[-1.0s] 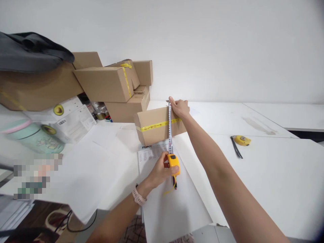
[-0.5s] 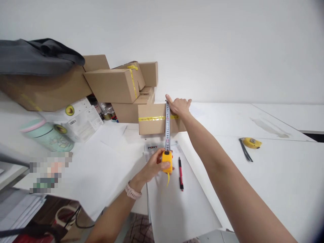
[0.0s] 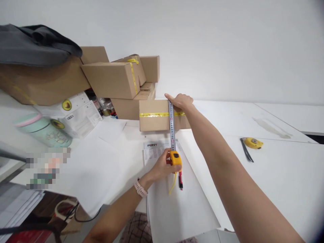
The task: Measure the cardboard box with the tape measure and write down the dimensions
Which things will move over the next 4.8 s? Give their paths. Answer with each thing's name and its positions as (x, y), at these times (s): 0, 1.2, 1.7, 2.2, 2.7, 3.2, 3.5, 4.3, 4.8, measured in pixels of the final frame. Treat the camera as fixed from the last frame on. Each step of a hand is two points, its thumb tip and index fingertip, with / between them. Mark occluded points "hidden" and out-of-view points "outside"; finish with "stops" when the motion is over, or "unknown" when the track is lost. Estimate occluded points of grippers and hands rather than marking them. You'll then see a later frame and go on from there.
small cardboard box with yellow tape stripe: (163, 115) (163, 126) stops
orange-yellow tape measure with yellow strap: (175, 161) (160, 194) (165, 212) (168, 187) (168, 180) stops
red and black pen: (180, 177) (180, 177) (180, 177) (180, 175) (183, 171) (187, 152) (186, 148) stops
left hand: (183, 166)/(177, 154) (165, 212)/(162, 184) (168, 236)/(169, 186) (171, 202)/(173, 171) (174, 183)/(174, 173) (167, 164)/(171, 163) (165, 163)/(171, 163) stops
right hand: (165, 94)/(176, 103) (176, 122)/(176, 120) (201, 129)/(189, 135) (174, 164)/(178, 162) (189, 166)/(181, 165) (177, 145)/(175, 152) (172, 147)/(176, 149) (174, 148)/(179, 152) (173, 149)/(179, 153)

